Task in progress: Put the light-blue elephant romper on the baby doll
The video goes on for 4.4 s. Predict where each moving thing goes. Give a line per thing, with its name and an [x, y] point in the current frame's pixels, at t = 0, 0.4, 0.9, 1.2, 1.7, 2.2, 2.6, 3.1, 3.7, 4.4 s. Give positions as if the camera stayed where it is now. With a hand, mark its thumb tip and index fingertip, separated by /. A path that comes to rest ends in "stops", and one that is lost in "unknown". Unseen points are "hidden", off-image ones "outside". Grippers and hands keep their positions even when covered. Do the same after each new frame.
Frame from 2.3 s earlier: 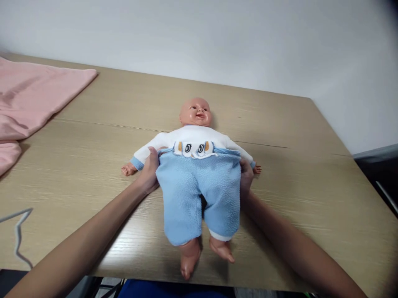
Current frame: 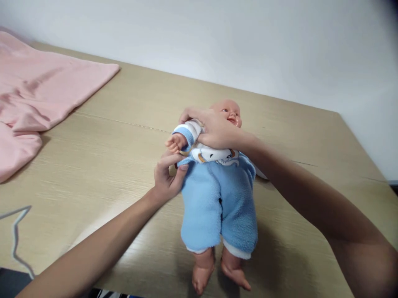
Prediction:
light-blue elephant romper: [218, 190] [220, 192] [219, 193] [219, 191] [218, 187] [219, 189] [221, 191] [221, 192] [222, 193] [228, 200]
left hand: [185, 166]/[183, 162] [181, 148]/[176, 150] [185, 140]/[179, 142] [194, 139]/[186, 137] [195, 135]/[188, 135] [202, 137]/[197, 138] [196, 151]/[189, 142] [174, 171]/[175, 161] [172, 160]/[172, 149] [237, 149]/[236, 144]
right hand: [198, 136]/[183, 130] [188, 151]/[183, 152] [188, 142]/[192, 145] [190, 136]/[196, 140] [195, 132]/[198, 138] [202, 135]/[203, 135] [201, 138]/[204, 136] unknown

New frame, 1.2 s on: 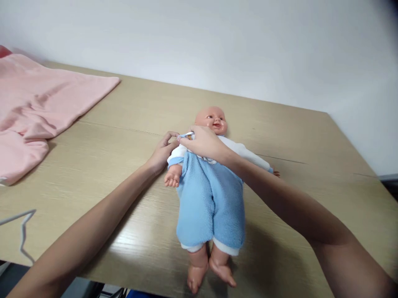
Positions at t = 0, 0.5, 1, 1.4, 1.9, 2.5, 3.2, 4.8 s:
left hand: [184, 139]/[178, 139] [185, 136]/[180, 137] [192, 138]/[188, 140] [186, 151]/[181, 143] [168, 171]/[169, 161] [166, 160]/[167, 151] [221, 146]/[221, 143] [263, 155]/[257, 155]
right hand: [181, 137]/[187, 141] [186, 134]/[189, 139] [193, 137]/[194, 137] [192, 139]/[196, 138] unknown

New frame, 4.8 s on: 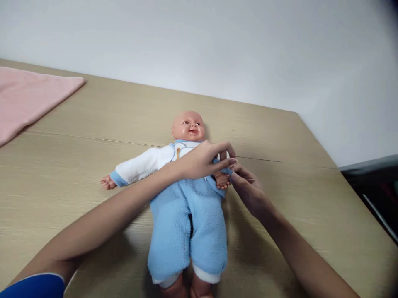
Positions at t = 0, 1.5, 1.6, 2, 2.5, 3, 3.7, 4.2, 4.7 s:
light-blue elephant romper: [188, 207] [193, 205] [193, 205] [192, 206] [192, 204] [194, 204] [199, 207] stops
left hand: [237, 161]/[233, 161] [212, 144]/[213, 147] [211, 144]/[212, 147] [207, 145]/[209, 146] [212, 142]/[209, 145] [201, 136]/[203, 142] [211, 147]/[212, 146] [169, 173]/[166, 176] [172, 172]/[166, 178]
right hand: [232, 173]/[230, 178] [211, 141]/[206, 147] [213, 145]/[209, 146] [235, 170]/[225, 157] [220, 163]/[218, 148] [239, 169]/[240, 166] [237, 169]/[240, 160] [220, 170]/[222, 174] [223, 166]/[226, 169]

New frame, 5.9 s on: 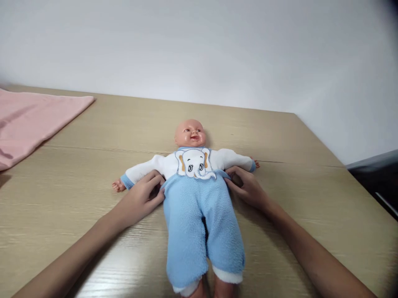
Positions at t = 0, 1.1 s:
left hand: [166, 188]/[162, 194] [237, 170]/[244, 160]
right hand: [225, 179]/[225, 178] [239, 184]/[240, 187]

